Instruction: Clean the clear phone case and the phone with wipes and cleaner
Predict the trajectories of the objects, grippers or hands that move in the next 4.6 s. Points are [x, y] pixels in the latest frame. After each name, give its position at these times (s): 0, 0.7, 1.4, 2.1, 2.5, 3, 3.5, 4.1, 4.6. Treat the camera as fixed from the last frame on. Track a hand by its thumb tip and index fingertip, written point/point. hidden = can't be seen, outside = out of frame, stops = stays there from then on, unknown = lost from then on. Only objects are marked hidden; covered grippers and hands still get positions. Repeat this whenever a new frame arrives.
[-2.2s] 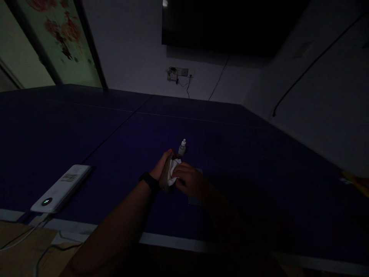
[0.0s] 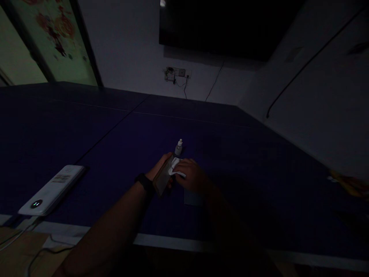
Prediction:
phone case with printed back: [164, 176] [172, 169] [173, 166] [168, 162] [167, 161] [166, 162] [161, 159] [159, 156] [172, 177]
white wipe: [175, 168] [173, 161] [175, 165] [170, 174] [170, 180] [183, 154] [167, 176] [166, 171] [198, 148]
left hand: [170, 152]/[177, 167] [161, 152]/[175, 144] [163, 154]/[174, 145] [153, 153]/[168, 142] [150, 150]/[166, 141] [151, 146]/[168, 140] [143, 146]/[161, 137] [142, 143]/[158, 136] [172, 153]/[185, 162]
right hand: [176, 173]/[173, 173] [170, 166]/[164, 162] [170, 166]/[166, 166] [167, 173]/[164, 175] [165, 178]/[164, 182] [186, 160]/[179, 160] [165, 188]/[162, 186] [168, 179]/[160, 181] [197, 155]/[190, 151]

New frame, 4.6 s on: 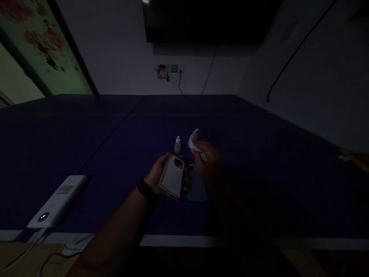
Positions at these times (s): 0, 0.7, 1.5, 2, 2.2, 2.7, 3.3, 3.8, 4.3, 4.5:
phone case with printed back: [172, 176] [167, 175] [167, 172] [164, 172] [165, 173] [165, 170] stops
white wipe: [195, 144] [179, 156] [179, 150] [170, 158] [172, 154] [171, 158] [169, 161] [166, 165] [172, 162] [172, 164]
left hand: [170, 152]/[184, 160] [172, 156]/[181, 169] [165, 149]/[181, 163] [163, 149]/[178, 163] [162, 149]/[177, 161] [162, 149]/[178, 155] [161, 148]/[176, 150] [161, 148]/[176, 149] [161, 147]/[175, 147] [159, 146]/[172, 146]
right hand: [195, 151]/[188, 148] [182, 165]/[172, 165] [178, 162]/[167, 156] [172, 168]/[160, 163] [173, 165]/[163, 156] [171, 169]/[159, 163] [170, 171]/[158, 167] [171, 176]/[157, 171] [174, 172]/[163, 170] [174, 175]/[163, 173]

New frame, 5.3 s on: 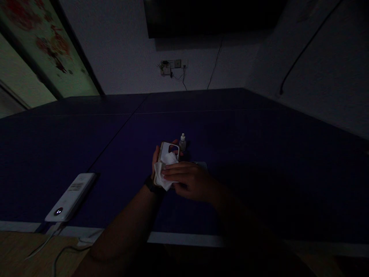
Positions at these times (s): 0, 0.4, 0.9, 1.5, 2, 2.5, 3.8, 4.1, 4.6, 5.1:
phone case with printed back: [168, 163] [168, 165] [167, 164] [166, 163] [165, 163] [174, 170] [180, 174] [180, 173] [178, 172] [179, 169]
white wipe: [165, 172] [168, 165] [162, 178] [163, 175] [167, 169] [190, 161] [182, 148] [183, 149] [179, 153] [197, 147]
left hand: [159, 144]/[176, 142] [161, 144]/[177, 144] [159, 145]/[175, 141] [159, 143]/[174, 142] [158, 142]/[173, 143] [179, 149]/[184, 154] [169, 148]/[180, 150] [170, 148]/[181, 151] [168, 147]/[177, 150] [166, 148]/[177, 147]
right hand: [171, 181]/[158, 179] [173, 176]/[160, 173] [167, 190]/[154, 189] [170, 183]/[160, 182] [174, 179]/[164, 179] [193, 150]/[188, 155] [185, 154]/[178, 148] [184, 160]/[174, 153] [182, 164]/[171, 158] [204, 144]/[200, 137]

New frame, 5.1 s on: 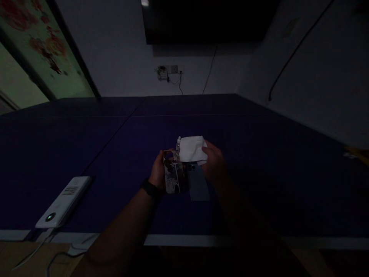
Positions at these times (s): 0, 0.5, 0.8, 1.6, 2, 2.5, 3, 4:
phone case with printed back: [175, 172] [174, 171] [174, 171] [172, 172] [174, 171] [172, 170] [168, 167] [168, 166]
white wipe: [193, 149] [185, 158] [185, 160] [168, 162] [175, 161] [166, 168] [171, 165] [163, 176]
left hand: [163, 150]/[174, 150] [161, 149]/[171, 150] [161, 149]/[171, 150] [161, 150]/[172, 151] [161, 150]/[172, 150] [162, 150]/[171, 151] [157, 150]/[167, 151] [155, 150]/[164, 150]
right hand: [199, 147]/[196, 140] [194, 147]/[196, 147] [192, 148]/[191, 149] [173, 171]/[160, 160] [180, 170]/[163, 164] [173, 178]/[158, 172] [175, 182]/[157, 176] [163, 193]/[155, 186]

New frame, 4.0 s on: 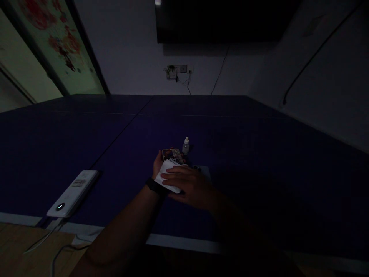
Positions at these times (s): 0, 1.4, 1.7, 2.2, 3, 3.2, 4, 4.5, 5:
phone case with printed back: [173, 165] [171, 166] [169, 164] [169, 162] [170, 165] [170, 165] [166, 162] [164, 160] [163, 161]
white wipe: [169, 175] [175, 170] [176, 166] [170, 170] [176, 170] [176, 172] [172, 172] [173, 166] [174, 171]
left hand: [161, 149]/[170, 149] [162, 149]/[173, 148] [159, 147]/[171, 146] [159, 148]/[170, 146] [161, 148]/[172, 146] [160, 148]/[172, 146] [155, 147]/[167, 145] [152, 148]/[164, 144] [151, 148]/[164, 143]
right hand: [167, 193]/[160, 185] [178, 183]/[167, 177] [177, 181]/[166, 176] [163, 191]/[154, 176] [170, 187]/[161, 167] [172, 198]/[164, 172] [176, 185]/[165, 181] [175, 180]/[164, 174] [176, 181]/[165, 178]

